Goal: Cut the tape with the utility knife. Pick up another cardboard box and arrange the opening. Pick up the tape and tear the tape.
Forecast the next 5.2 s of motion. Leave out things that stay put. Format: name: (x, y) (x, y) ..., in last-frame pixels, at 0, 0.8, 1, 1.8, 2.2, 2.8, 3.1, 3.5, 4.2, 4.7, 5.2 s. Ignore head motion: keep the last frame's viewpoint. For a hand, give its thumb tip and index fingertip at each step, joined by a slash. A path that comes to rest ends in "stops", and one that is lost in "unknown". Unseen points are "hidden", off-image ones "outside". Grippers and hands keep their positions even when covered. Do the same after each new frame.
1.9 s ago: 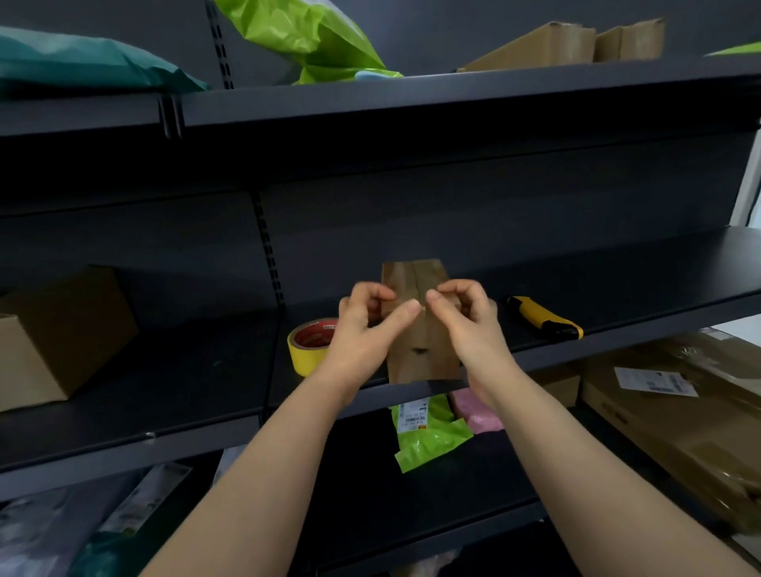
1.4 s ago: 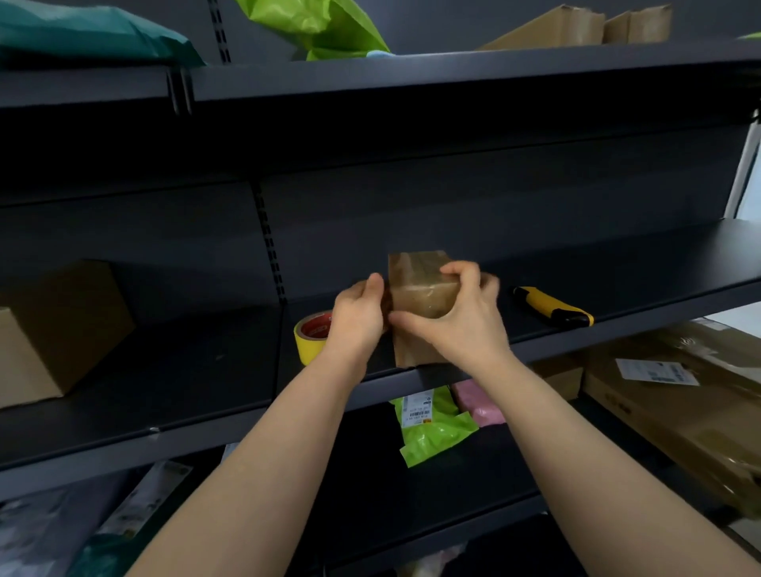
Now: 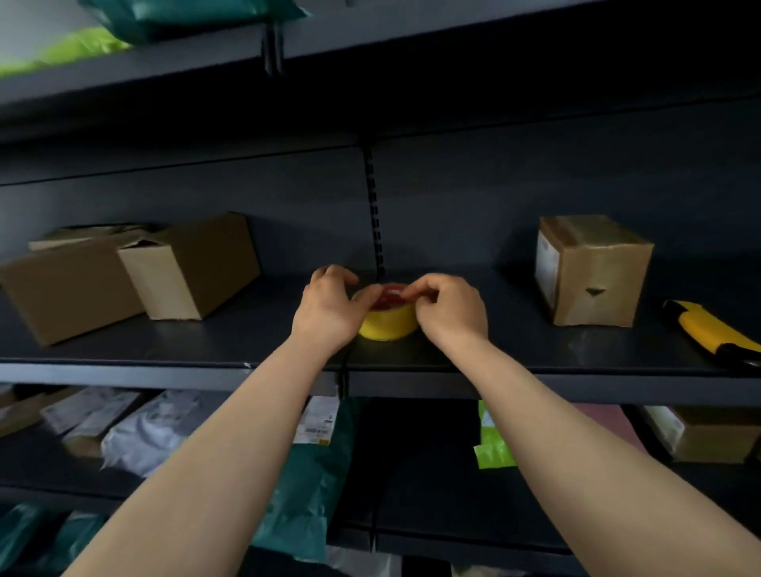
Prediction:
cardboard box with a hole by its seam: (193, 267) (193, 267) (192, 268) (209, 280) (236, 278) (237, 292) (239, 282) (248, 287) (241, 296) stops
yellow tape roll: (386, 313) (342, 310) (342, 310) (342, 310) (342, 310) (342, 310) (342, 310) (342, 310) (342, 310) (342, 310) (381, 317)
left hand: (378, 281)/(353, 275) (195, 258)/(160, 230) (196, 259)/(161, 236) (132, 264)/(150, 242) (175, 238)/(187, 243) (172, 245)/(197, 282) (172, 236)/(196, 265) (181, 243)/(195, 253) (199, 267)/(210, 261) (257, 288)/(278, 273) (331, 301)/(357, 268)
right hand: (427, 293)/(402, 294) (248, 299)/(225, 295) (256, 293)/(238, 292) (261, 265)/(280, 241) (281, 265)/(295, 247) (273, 245)/(284, 243) (273, 244)/(291, 234) (281, 247)/(313, 238) (290, 300)/(291, 264) (351, 309)/(343, 274) (382, 340)/(388, 316)

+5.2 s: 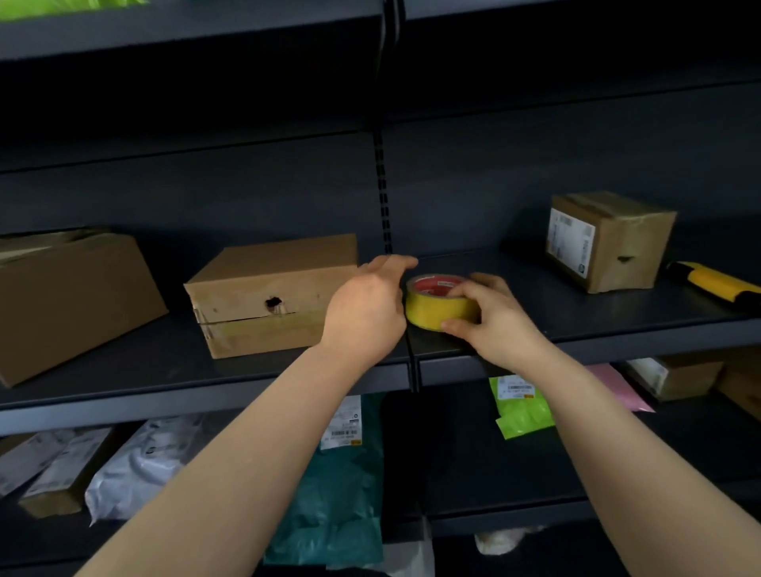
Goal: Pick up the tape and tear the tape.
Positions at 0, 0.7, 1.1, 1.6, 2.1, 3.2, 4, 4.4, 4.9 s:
yellow tape roll: (441, 302) (374, 369) (272, 411) (177, 478) (192, 509) (199, 555) outside outside outside
left hand: (389, 291)/(411, 254) (357, 401)/(357, 387) (283, 438)/(271, 430) (215, 433)/(233, 427) (167, 542)/(227, 473) outside/(222, 523) outside/(215, 565) outside/(213, 571) outside
right hand: (441, 325)/(441, 300) (384, 365)/(398, 301) (304, 421)/(322, 351) (214, 492)/(215, 404) (297, 456)/(262, 416) (282, 505)/(268, 470) (274, 556)/(234, 479) (283, 534)/(247, 491) (220, 575)/(227, 529)

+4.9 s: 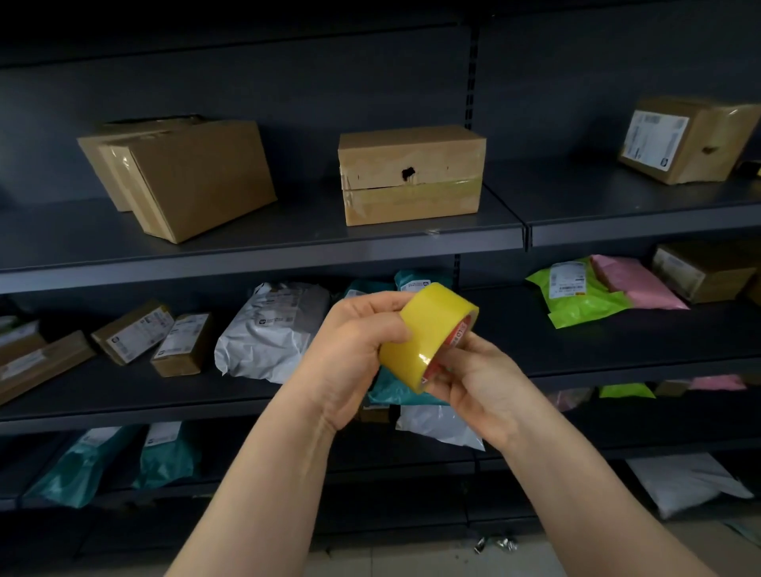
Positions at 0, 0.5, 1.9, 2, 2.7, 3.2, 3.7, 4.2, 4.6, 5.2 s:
yellow tape roll: (428, 337) (414, 325) (405, 355) (407, 360) (412, 351) (404, 347) (398, 333) (410, 341) (421, 348) (411, 330)
left hand: (408, 337)/(446, 316) (396, 285)/(411, 308) (396, 276)/(402, 297) (409, 279)/(418, 289) (401, 279)/(387, 313) (409, 281)/(390, 315) (371, 272)/(386, 298) (405, 283)/(407, 308) (425, 290)/(416, 313) (389, 271)/(412, 285)
right hand: (418, 347)/(410, 325) (434, 334)/(431, 290) (438, 360)/(405, 345) (431, 363)/(406, 352) (426, 356)/(401, 341) (431, 357)/(390, 323) (439, 344)/(410, 327) (436, 339)/(408, 335) (428, 337)/(414, 338) (437, 347)/(406, 313)

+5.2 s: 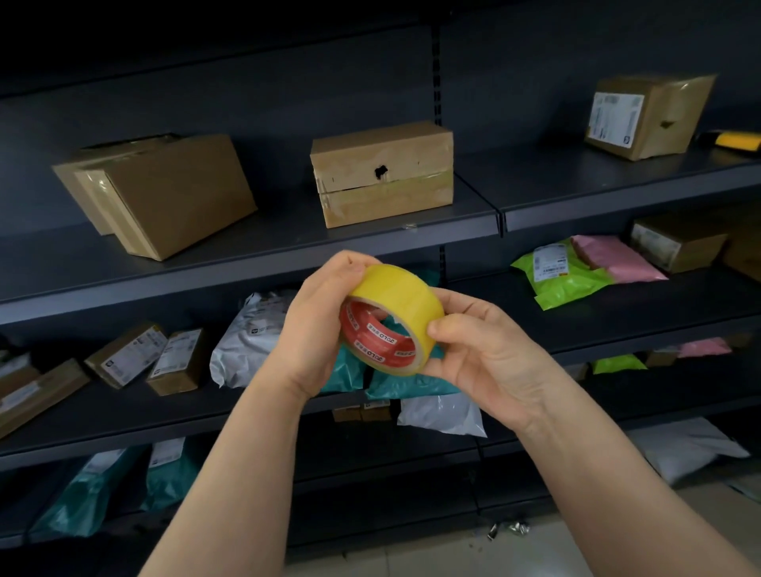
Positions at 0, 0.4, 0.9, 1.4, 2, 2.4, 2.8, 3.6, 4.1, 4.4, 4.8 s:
yellow tape roll: (391, 319) (399, 322) (393, 326) (392, 319) (390, 318) (388, 320) (393, 323) (390, 330) (399, 322) (400, 330) (413, 320)
left hand: (365, 264)/(389, 276) (384, 272)/(403, 287) (361, 268)/(387, 282) (355, 260)/(381, 271) (351, 261)/(377, 270) (346, 263)/(374, 271) (367, 262)/(391, 280) (382, 258)/(371, 304) (398, 302)/(383, 309) (400, 328)/(403, 327) (380, 324)/(397, 319)
right hand: (416, 332)/(386, 304) (421, 326)/(396, 307) (419, 351)/(385, 291) (419, 335)/(387, 273) (414, 339)/(384, 272) (414, 344)/(383, 272) (411, 332)/(384, 288) (406, 330)/(404, 318) (432, 266)/(410, 268) (419, 266)/(405, 271) (433, 254)/(428, 256)

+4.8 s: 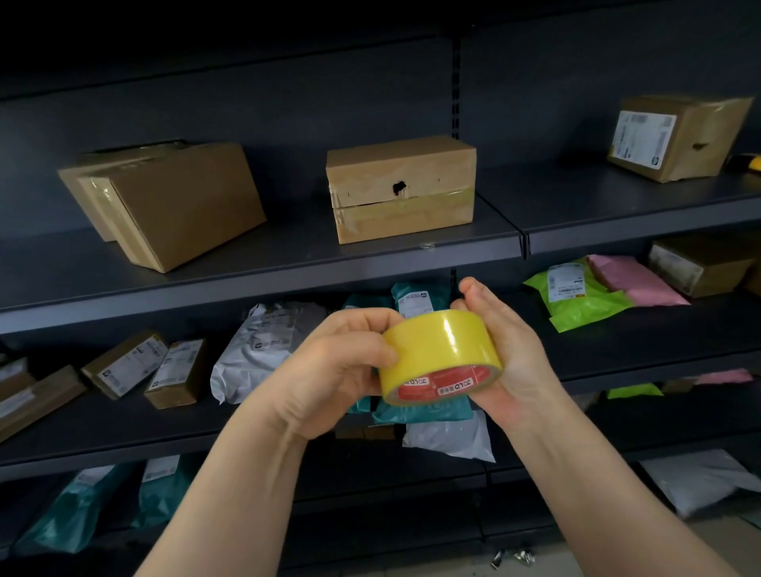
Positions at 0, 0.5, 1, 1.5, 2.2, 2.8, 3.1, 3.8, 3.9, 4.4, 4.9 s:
yellow tape roll: (439, 357) (419, 338) (442, 338) (424, 338) (407, 355) (412, 355) (429, 355) (447, 362) (462, 359) (541, 318) (551, 316)
left hand: (405, 364)/(421, 356) (404, 348)/(424, 336) (418, 356)/(440, 339) (415, 349)/(433, 341) (390, 358)/(419, 345) (392, 369)/(429, 340) (400, 378)/(443, 350) (436, 374)/(454, 362) (450, 373)/(474, 358) (534, 326)/(556, 309) (546, 323)/(540, 325)
right hand: (460, 283)/(454, 285) (436, 292)/(426, 310) (460, 310)/(417, 318) (444, 322)/(426, 303) (450, 323)/(414, 329) (453, 335)/(414, 328) (477, 335)/(402, 342) (475, 352)/(453, 319) (500, 341)/(462, 328) (563, 302)/(484, 319) (560, 317)/(550, 268)

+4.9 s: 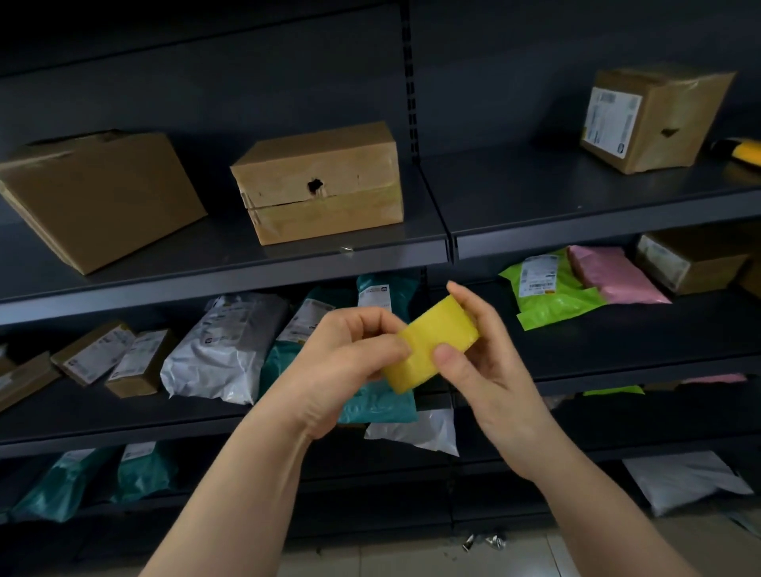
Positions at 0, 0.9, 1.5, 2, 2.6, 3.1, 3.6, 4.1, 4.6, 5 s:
yellow tape roll: (428, 344) (402, 331) (412, 315) (384, 346) (394, 325) (400, 323) (405, 329) (397, 336) (402, 325) (395, 329)
left hand: (416, 354)/(415, 354) (400, 328)/(397, 335) (398, 318)/(389, 322) (382, 281)/(346, 323) (406, 277)/(396, 275) (382, 265)/(412, 301) (421, 279)/(406, 267) (381, 279)/(402, 306) (380, 264)/(404, 293) (373, 267)/(395, 296)
right hand: (430, 348)/(442, 286) (434, 335)/(405, 292) (441, 320)/(417, 273) (399, 326)/(397, 349) (413, 342)/(386, 305) (433, 338)/(399, 290) (420, 333)/(402, 300) (431, 347)/(396, 297) (436, 331)/(415, 295) (434, 339)/(409, 301)

